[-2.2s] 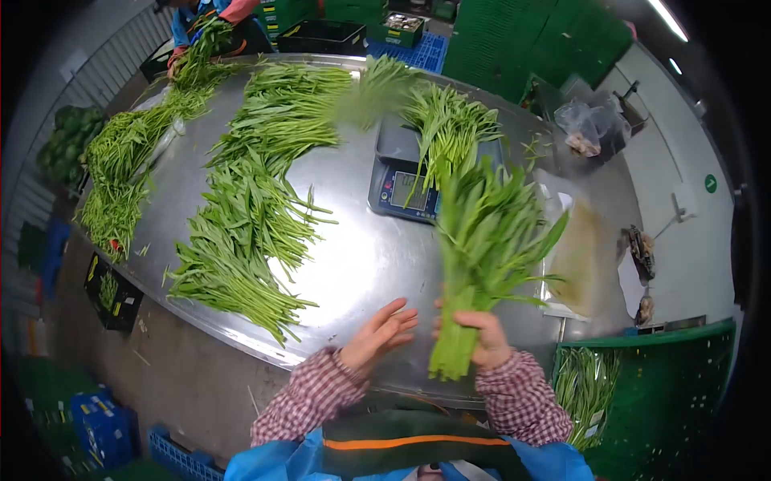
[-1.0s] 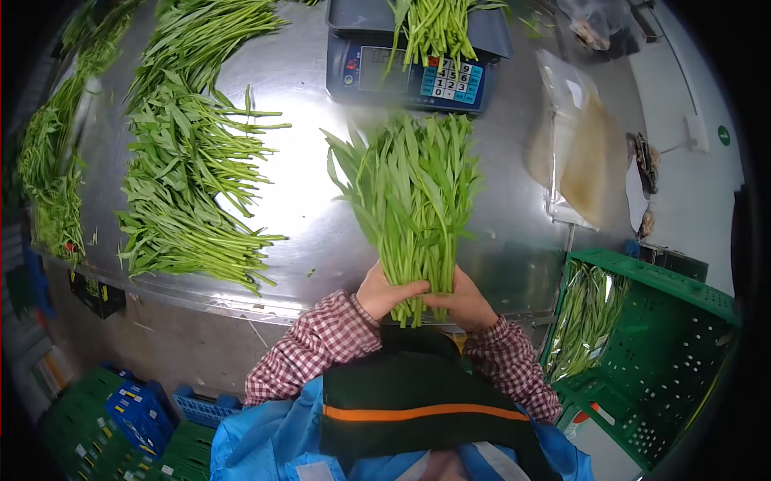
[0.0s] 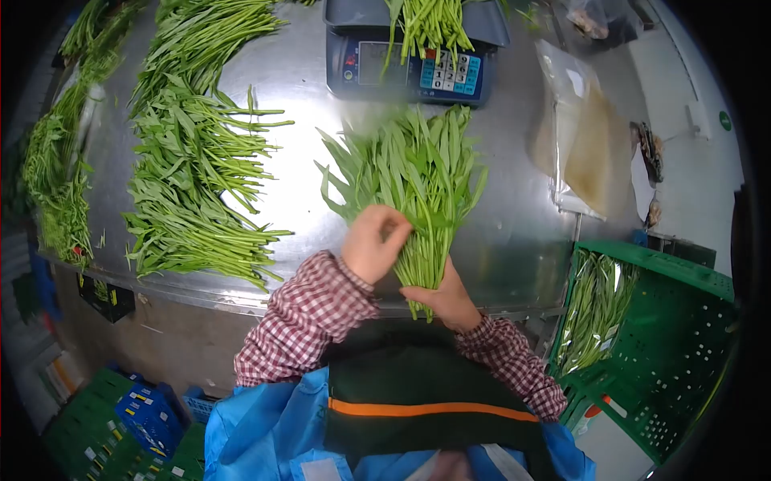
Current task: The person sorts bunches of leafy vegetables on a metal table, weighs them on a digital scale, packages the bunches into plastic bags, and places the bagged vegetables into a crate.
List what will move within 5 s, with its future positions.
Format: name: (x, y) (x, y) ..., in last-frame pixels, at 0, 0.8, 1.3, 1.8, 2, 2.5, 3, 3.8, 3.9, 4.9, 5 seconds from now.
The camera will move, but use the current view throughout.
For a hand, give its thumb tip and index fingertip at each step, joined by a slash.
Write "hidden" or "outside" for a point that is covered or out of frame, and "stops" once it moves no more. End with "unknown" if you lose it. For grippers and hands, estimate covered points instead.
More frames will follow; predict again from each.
bunch of leafy greens: (418, 195) (415, 198) (418, 195) (414, 196) (417, 197) (407, 199) (422, 198) outside outside outside outside
small bunch of leafy greens: hidden hidden hidden hidden hidden hidden (368, 206) (206, 151) (220, 152) (216, 133) (214, 131)
left hand: (407, 233)/(400, 223) (382, 205)/(381, 204) (412, 232)/(409, 198) (416, 248)/(407, 245) (343, 179)/(348, 185) (103, 229)/(120, 228) (410, 271)/(412, 254) (278, 175)/(276, 170) (292, 188)/(292, 187) (272, 161)/(277, 157) (273, 175)/(274, 171)
right hand: (406, 290)/(419, 246) (411, 290)/(422, 245) (410, 291)/(421, 245) (410, 292)/(419, 245) (412, 294)/(420, 248) (408, 292)/(413, 256) (417, 290)/(415, 268) outside (436, 8)/outside (434, 148)/(438, 132) (458, 131)/(470, 109)

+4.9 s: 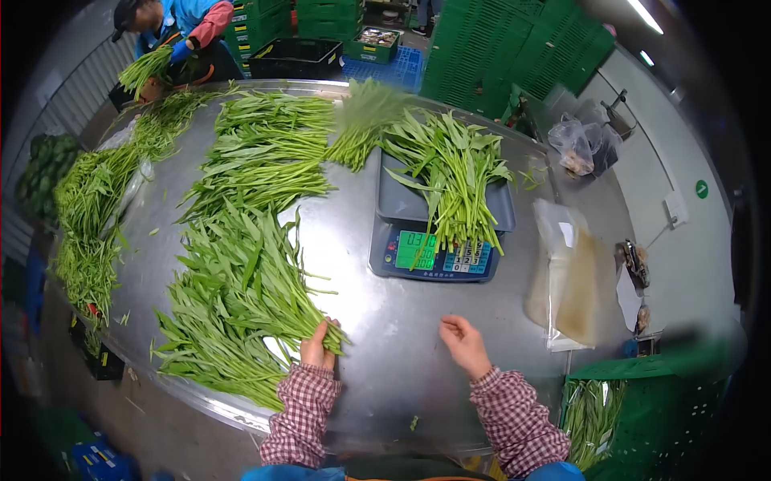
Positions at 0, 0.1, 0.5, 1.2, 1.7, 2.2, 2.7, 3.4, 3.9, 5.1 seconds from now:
bunch of leafy greens: (455, 178) (455, 178) (455, 178) (455, 178) (455, 178) (455, 175) (474, 198) (413, 345) (399, 349) (412, 360)
yellowish translucent plastic sheet: (569, 286) (569, 286) (577, 282) (539, 309) (542, 315) stops
left hand: (321, 324)/(324, 320) (325, 339)/(322, 332) (419, 267)/(412, 259) (321, 348)/(329, 350) (414, 411)/(417, 401) (436, 210)/(422, 210) (480, 261)/(452, 225) (426, 411)/(421, 395) (405, 406)/(402, 398) (402, 413)/(384, 393)
right hand: (454, 329)/(456, 315) (472, 315)/(482, 296) (545, 309)/(570, 298) (527, 340)/(534, 315) outside/(381, 477) (461, 198)/(497, 184) (497, 241)/(485, 237) (442, 395)/(440, 389) (430, 240)/(433, 249) (457, 400)/(466, 394)

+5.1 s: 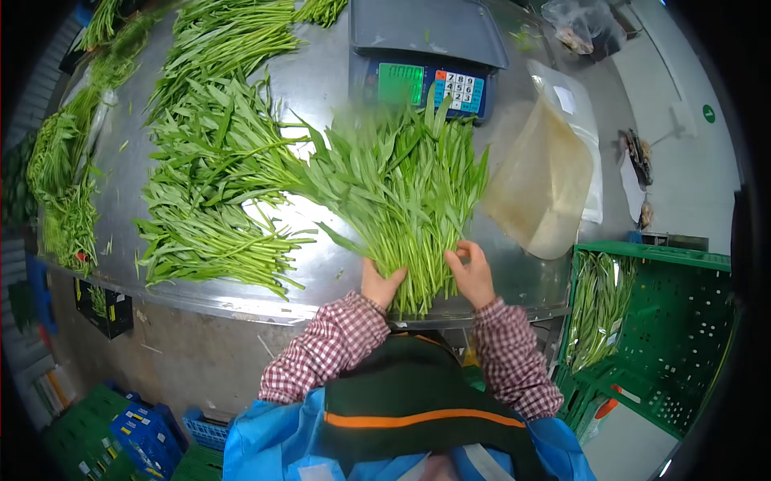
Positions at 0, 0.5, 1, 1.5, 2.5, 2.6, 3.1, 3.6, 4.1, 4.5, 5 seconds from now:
bunch of leafy greens: (407, 202) (412, 205) (552, 169) (533, 180) (499, 247) (497, 248) (490, 248) (490, 249) (487, 248) (484, 247) (480, 249)
yellowish translucent plastic sheet: (540, 180) (540, 180) (540, 180) (523, 191) (490, 244) stops
left hand: (402, 268)/(380, 247) (438, 265)/(427, 235) (544, 194)/(534, 165) (492, 162)/(488, 153) (483, 233)/(479, 229) (481, 227)/(476, 225) (491, 224)/(494, 216) (495, 239)/(499, 231) (500, 245)/(501, 238) (497, 242)/(495, 234) (492, 245)/(489, 237)
right hand: (464, 247)/(473, 242) (435, 237)/(448, 215) (556, 195)/(558, 195) (572, 223)/(565, 229) (565, 225)/(554, 226) (557, 233)/(547, 233) (521, 265)/(519, 257) (522, 282)/(518, 275) (522, 285)/(519, 278) (524, 289)/(520, 282) (562, 265)/(560, 260)

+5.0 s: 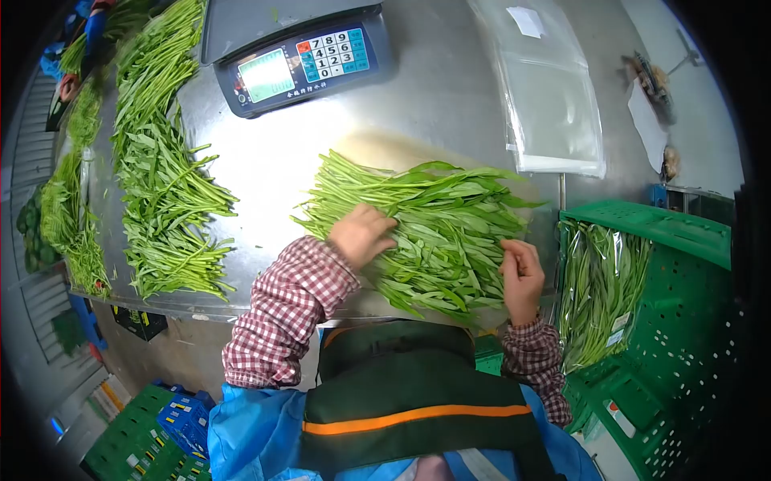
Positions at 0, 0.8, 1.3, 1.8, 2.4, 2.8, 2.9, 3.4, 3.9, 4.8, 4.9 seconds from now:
bunch of leafy greens: (422, 228) (414, 229) (414, 229) (385, 211) (531, 282) (521, 305) (522, 298) (482, 291) (474, 280) (423, 214) (413, 215)
yellowish translucent plastic sheet: (422, 224) (422, 224) (396, 226) (378, 214) (530, 297) (519, 315) (522, 308) (485, 304) (478, 292) (440, 225) (442, 226)
clear plastic bag with white label: hidden hidden hidden hidden (563, 72) (538, 82) (520, 82) (467, 127) (457, 139) (457, 166) (451, 169)
left hand: (391, 235)/(388, 225) (256, 264)/(261, 254) (330, 323)/(335, 313) (386, 237)/(367, 235) (534, 152)/(537, 132) (526, 115)/(522, 114) (508, 135)/(507, 132) (447, 219)/(458, 209) (434, 203)/(441, 196) (423, 161)/(387, 145) (411, 157)/(383, 148)
right hand: (509, 254)/(503, 247) (543, 179)/(539, 164) (411, 163)/(424, 146) (391, 275)/(371, 219) (529, 339)/(568, 303) (519, 367)/(553, 339) (524, 361)/(558, 336) (489, 380)/(516, 350) (476, 359)/(498, 325) (481, 222)/(504, 202) (498, 194)/(507, 183)

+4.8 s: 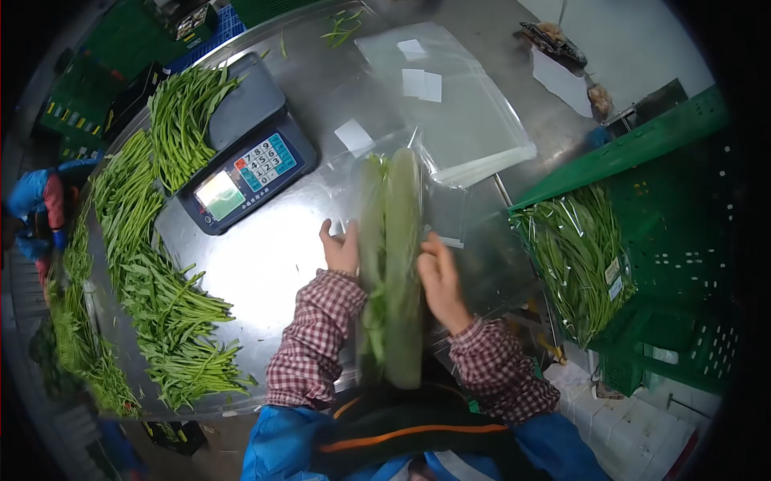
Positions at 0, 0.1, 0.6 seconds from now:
yellowish translucent plastic sheet: (400, 271) (402, 271) (372, 284)
left hand: (361, 225)/(332, 222) (350, 225)/(329, 226) (345, 285)/(338, 266)
right hand: (421, 254)/(438, 228) (429, 224)/(437, 210) (426, 282)/(426, 277)

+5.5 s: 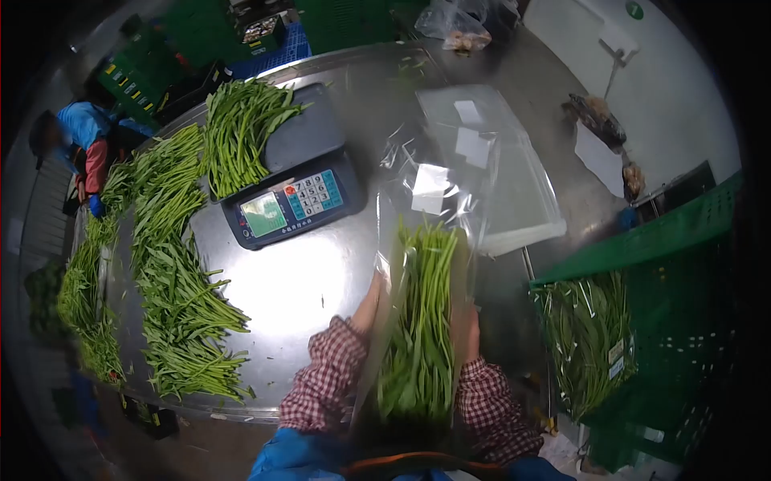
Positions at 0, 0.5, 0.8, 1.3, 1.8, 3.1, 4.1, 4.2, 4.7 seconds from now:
bunch of leafy greens: (422, 322) (424, 320) (419, 312) (355, 368) (337, 380) (391, 359) (388, 383) (390, 374) (387, 401)
yellowish translucent plastic sheet: (419, 327) (417, 319) (444, 265) (447, 260) (480, 243) (446, 168) stops
clear plastic bag with white label: (424, 283) (422, 304) (421, 335) (351, 388) (330, 381) (394, 366) (391, 387) (392, 379) (388, 403)
left hand: (373, 269)/(383, 268) (372, 387)/(379, 384) (324, 262)/(336, 291) (318, 405)/(250, 289) (341, 409)/(235, 297) (358, 409)/(357, 410) (368, 445)/(373, 444) (362, 449)/(370, 446) (349, 457)/(353, 456)
right hand: (471, 306)/(448, 298) (451, 386)/(445, 390) (516, 283)/(512, 308) outside outside (482, 424)/(479, 428) (385, 474)/(386, 474) (455, 466)/(457, 462) (459, 440)/(456, 436)

